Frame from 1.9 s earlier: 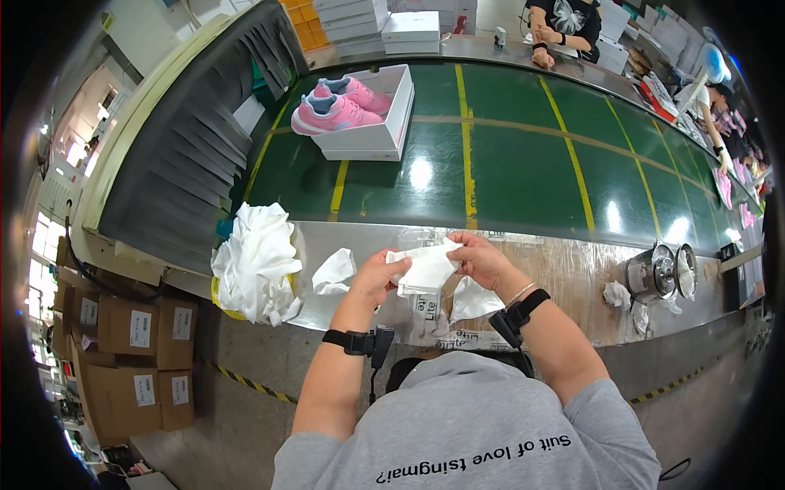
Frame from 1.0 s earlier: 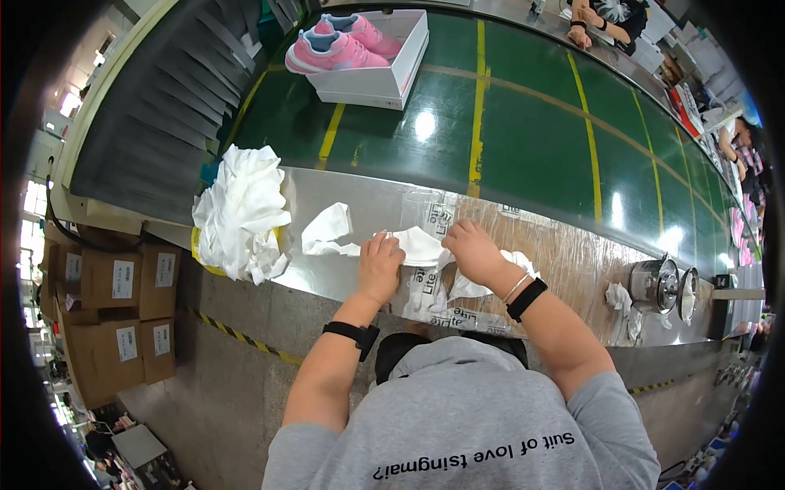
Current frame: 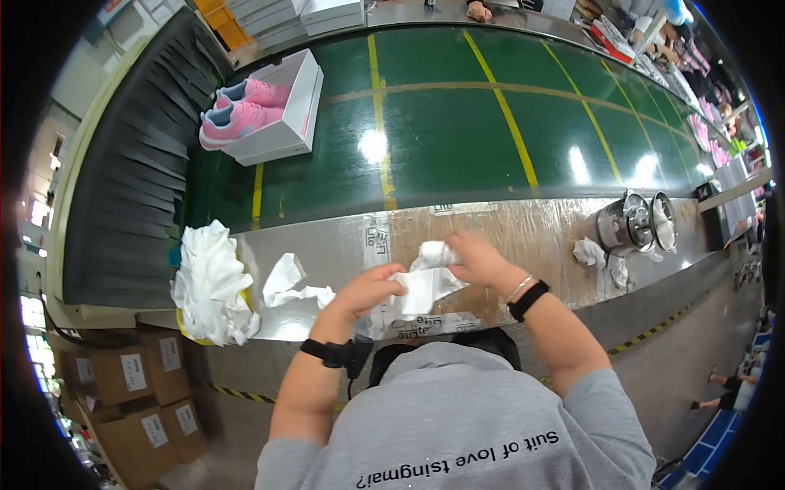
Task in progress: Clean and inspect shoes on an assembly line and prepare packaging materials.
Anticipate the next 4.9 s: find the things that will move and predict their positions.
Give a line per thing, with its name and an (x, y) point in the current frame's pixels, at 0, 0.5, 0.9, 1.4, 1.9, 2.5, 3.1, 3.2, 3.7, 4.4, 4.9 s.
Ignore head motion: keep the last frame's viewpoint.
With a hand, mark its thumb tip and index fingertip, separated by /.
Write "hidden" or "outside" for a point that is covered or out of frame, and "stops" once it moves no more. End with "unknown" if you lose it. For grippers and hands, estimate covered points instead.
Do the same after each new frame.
white cloth piece: (399, 298) (425, 282) (445, 275) (446, 263) (447, 274) (442, 276) (445, 277) (447, 276) (443, 277) (436, 277) (443, 277)
tied white cloth roll: (435, 254) (518, 239) (528, 247) stops
left hand: (401, 289)/(408, 281) (430, 279)/(438, 268) (447, 266)/(450, 257) (435, 275)/(442, 269) (438, 293)/(445, 286) (429, 287)/(434, 280) (435, 291)/(436, 288) (438, 295)/(440, 286) (439, 309)/(448, 285) (434, 317)/(441, 286) (435, 313)/(438, 285)
right hand: (453, 267)/(446, 246) (509, 260)/(516, 228) (479, 272)/(471, 266) (488, 264)/(485, 261) (493, 276)/(491, 271) (484, 282)/(484, 279) (490, 283)/(488, 278) (489, 274)/(492, 268) (489, 270)/(490, 263) (462, 291)/(469, 254) (602, 259)/(610, 243)

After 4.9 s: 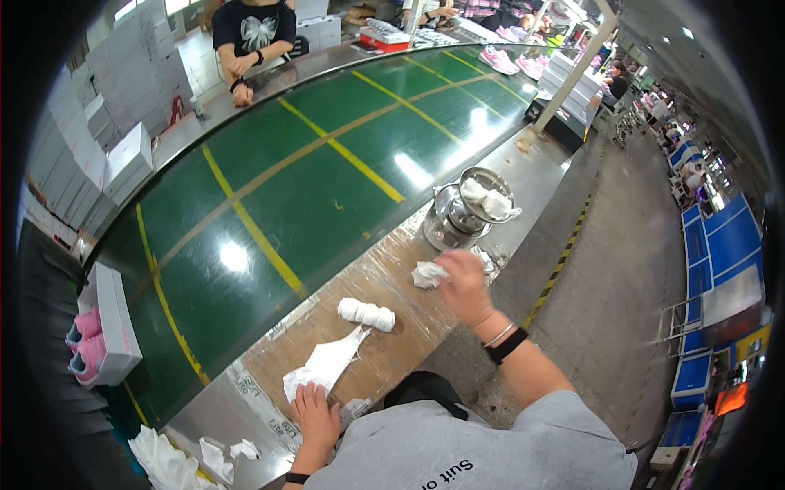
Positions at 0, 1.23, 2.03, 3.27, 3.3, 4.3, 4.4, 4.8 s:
white cloth piece: (326, 364) (326, 364) (326, 364) hidden hidden (310, 394) (308, 397) (300, 421)
long white cloth strip: (215, 459) (202, 463) (236, 432) (330, 340) (330, 338) (320, 332) stops
left hand: (336, 410)/(321, 388) (223, 456)/(211, 456) (264, 427)/(259, 405) (314, 375)/(295, 365) (313, 377)/(293, 366) (295, 418)/(291, 410) (293, 420)/(292, 409) (289, 424)/(291, 410)
right hand: (444, 278)/(441, 260) (339, 380)/(320, 357) (263, 399)/(260, 393) (364, 282)/(371, 281) (364, 280)/(373, 280) (339, 358)/(326, 350) (334, 364)/(317, 353) (315, 419)/(302, 410)

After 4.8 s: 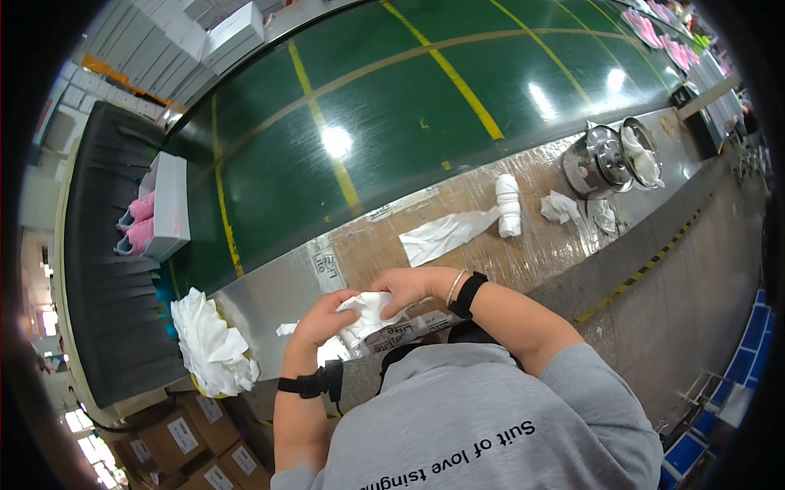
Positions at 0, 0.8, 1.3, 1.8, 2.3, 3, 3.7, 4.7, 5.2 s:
white cloth piece: (365, 314) (401, 279) (398, 270) (430, 246) (420, 253) (428, 250) (420, 251) (428, 252) (427, 262)
long white cloth strip: (446, 233) (446, 237) (482, 214) (482, 214) (482, 214) (471, 205) (461, 197) (453, 213) (459, 232)
left hand: (358, 314)/(365, 301) (382, 283)/(390, 267) (388, 272)/(396, 252) (415, 254)/(416, 240) (401, 261)/(400, 246) (400, 265)/(395, 249) (410, 273)/(392, 265) (417, 272)/(422, 267) (415, 276)/(418, 270)
right hand: (388, 317)/(376, 303) (459, 243)/(454, 233) (417, 266)/(399, 259) (450, 240)/(450, 237) (444, 250)/(446, 236) (475, 231)/(470, 216) (458, 248)/(445, 231) (463, 251)/(450, 228) (431, 319)/(424, 288)

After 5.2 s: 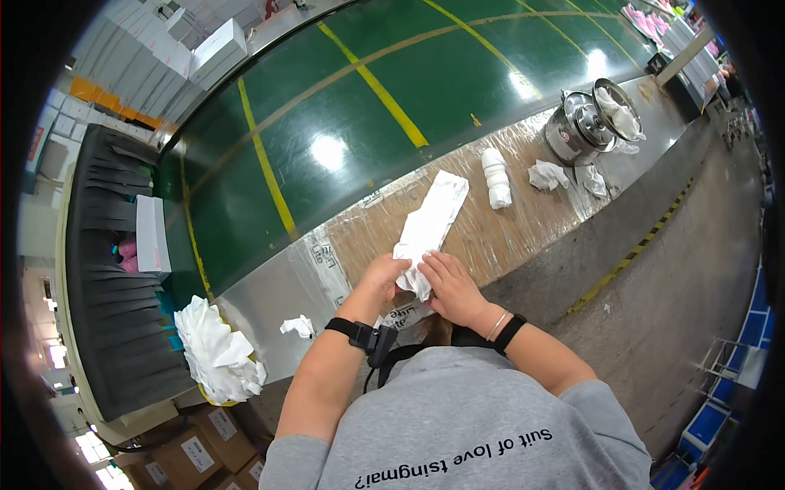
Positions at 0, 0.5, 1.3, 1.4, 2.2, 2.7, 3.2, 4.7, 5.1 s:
white cloth piece: (422, 243) (416, 239) (423, 236) (424, 238) (427, 230) (428, 230) (431, 225) (436, 218) (432, 225)
long white cloth strip: (445, 196) (449, 187) (443, 183) (444, 184) (451, 180) (448, 177) (451, 175) (454, 166) (447, 175)
left hand: (412, 259)/(415, 254) (400, 263)/(406, 264) (411, 261)/(412, 270) (410, 259)/(408, 266) (402, 241)/(411, 249) (413, 255)/(422, 246) (419, 245)/(424, 242) (423, 235)/(433, 220) (422, 240)/(429, 229)
right hand: (432, 299)/(421, 267) (425, 275)/(421, 263) (423, 280)/(425, 260) (422, 281)/(423, 262) (425, 262)/(428, 252) (427, 255)/(431, 251) (433, 259)/(434, 247) (440, 237)/(443, 224) (441, 247)/(443, 230)

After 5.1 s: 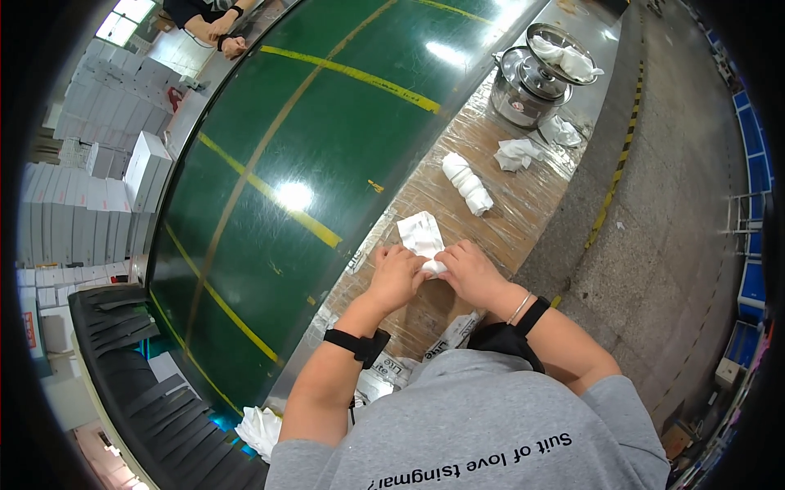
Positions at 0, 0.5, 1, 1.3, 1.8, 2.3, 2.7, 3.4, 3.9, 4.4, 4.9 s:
white cloth piece: (427, 257) (426, 246) (425, 242) (424, 238) (422, 231) (425, 222) (429, 223) (430, 231) (437, 276) hidden hidden
left hand: (424, 275)/(425, 261) (423, 265)/(420, 250) (427, 261)/(422, 241) (425, 258)/(419, 237) (424, 252)/(419, 228) (422, 249)/(415, 219) (425, 242)/(412, 208) (456, 254)/(447, 219) (468, 272)/(456, 245) (464, 283)/(452, 256) (466, 378)/(470, 364)
right hand: (445, 275)/(439, 259) (440, 261)/(437, 249) (435, 246)/(435, 239) (436, 248)/(435, 235) (434, 242)/(434, 229) (429, 227)/(437, 223) (450, 217)/(446, 213) (449, 237)/(436, 207) (406, 322)/(363, 204) (392, 336)/(362, 256) (431, 386)/(440, 354)

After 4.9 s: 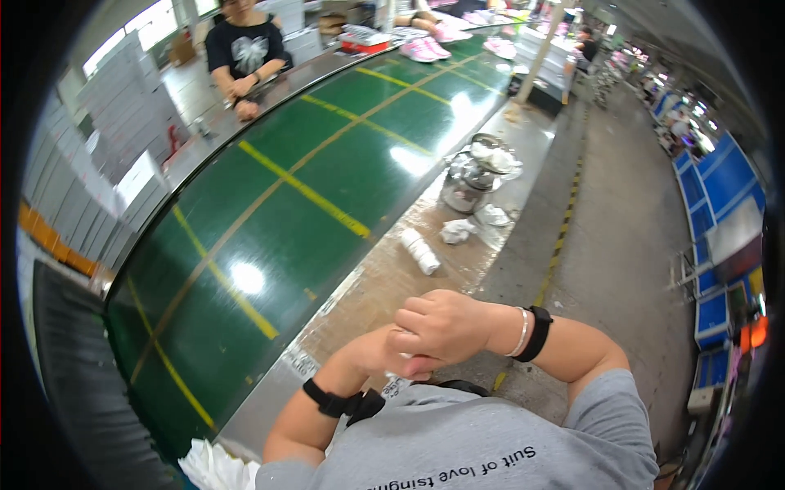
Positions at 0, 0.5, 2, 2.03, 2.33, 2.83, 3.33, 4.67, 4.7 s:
white cloth piece: hidden hidden (592, 242) (590, 238) (571, 206) (582, 171) (584, 166) (537, 130) (537, 130)
left hand: (426, 378)/(429, 364) (443, 340)/(442, 325) (589, 257)/(589, 250) (588, 251)/(588, 244) (576, 218)/(568, 209) (591, 184)/(585, 177) (592, 181)/(585, 175) (548, 133)/(542, 132) (547, 133)/(542, 131)
right hand: (400, 366)/(406, 340) (425, 315)/(434, 313) (605, 244)/(605, 237) (606, 239)/(605, 232) (594, 202)/(597, 201) (591, 168)/(592, 169) (592, 167)/(583, 160) (524, 134)/(522, 131) (524, 136)/(522, 132)

